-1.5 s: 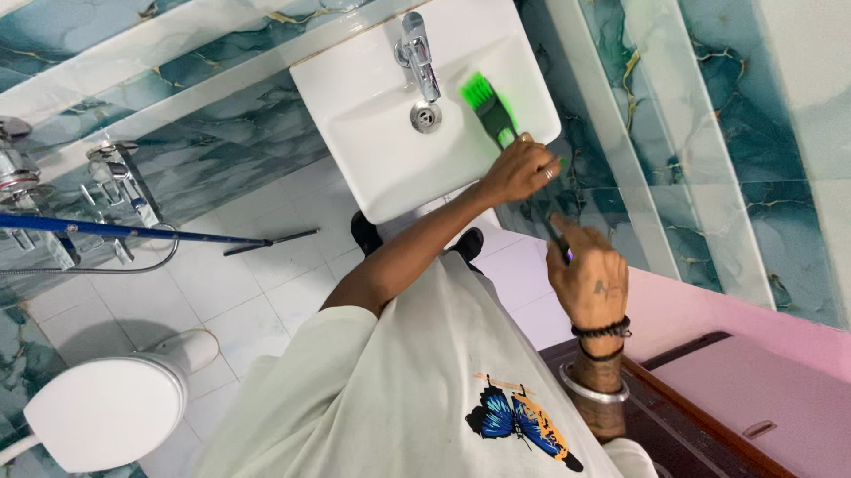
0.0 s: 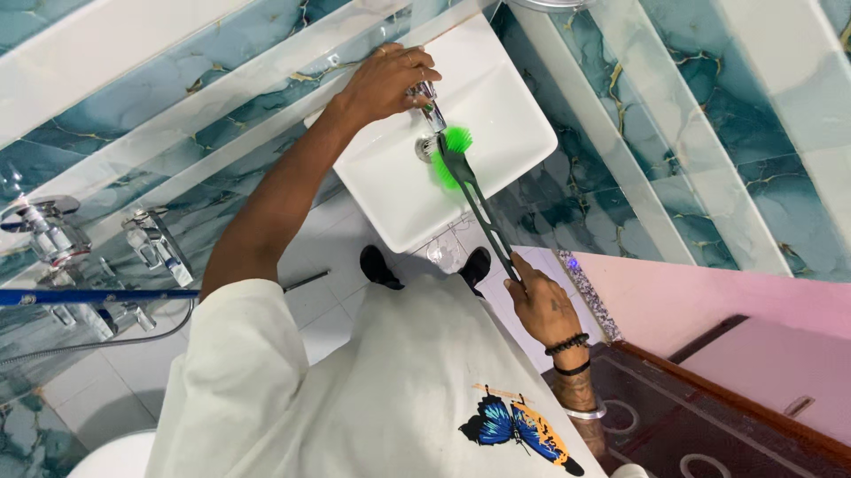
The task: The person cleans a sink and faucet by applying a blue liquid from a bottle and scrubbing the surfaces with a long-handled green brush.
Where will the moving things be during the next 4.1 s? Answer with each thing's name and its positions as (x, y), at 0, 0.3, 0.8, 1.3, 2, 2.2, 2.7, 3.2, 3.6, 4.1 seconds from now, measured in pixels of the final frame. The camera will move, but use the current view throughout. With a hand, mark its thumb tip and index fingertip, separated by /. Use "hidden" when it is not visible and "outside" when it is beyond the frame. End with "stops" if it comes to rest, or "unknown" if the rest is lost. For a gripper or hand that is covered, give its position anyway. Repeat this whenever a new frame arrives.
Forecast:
long-handled green scrub brush: (484, 215) (456, 195) (436, 193) (437, 201) (440, 183) (436, 229) (443, 217) (437, 202) (450, 185) (550, 135)
chrome faucet lever: (422, 84) (433, 52) (439, 37) (445, 39) (438, 33) stops
left hand: (431, 101)/(440, 72) (451, 67)/(427, 46) (452, 44)/(430, 34) (449, 44)/(431, 34) (442, 43)/(433, 26) (444, 42)/(429, 43) (444, 43)/(433, 37) (441, 47)/(437, 31) stops
right hand: (508, 282)/(516, 249) (464, 270)/(480, 230) (443, 265)/(459, 230) (453, 276)/(460, 240) (440, 245)/(458, 214) (462, 301)/(468, 260) (474, 278)/(481, 240) (460, 264)/(467, 225) (462, 245)/(479, 218) (593, 196)/(597, 166)

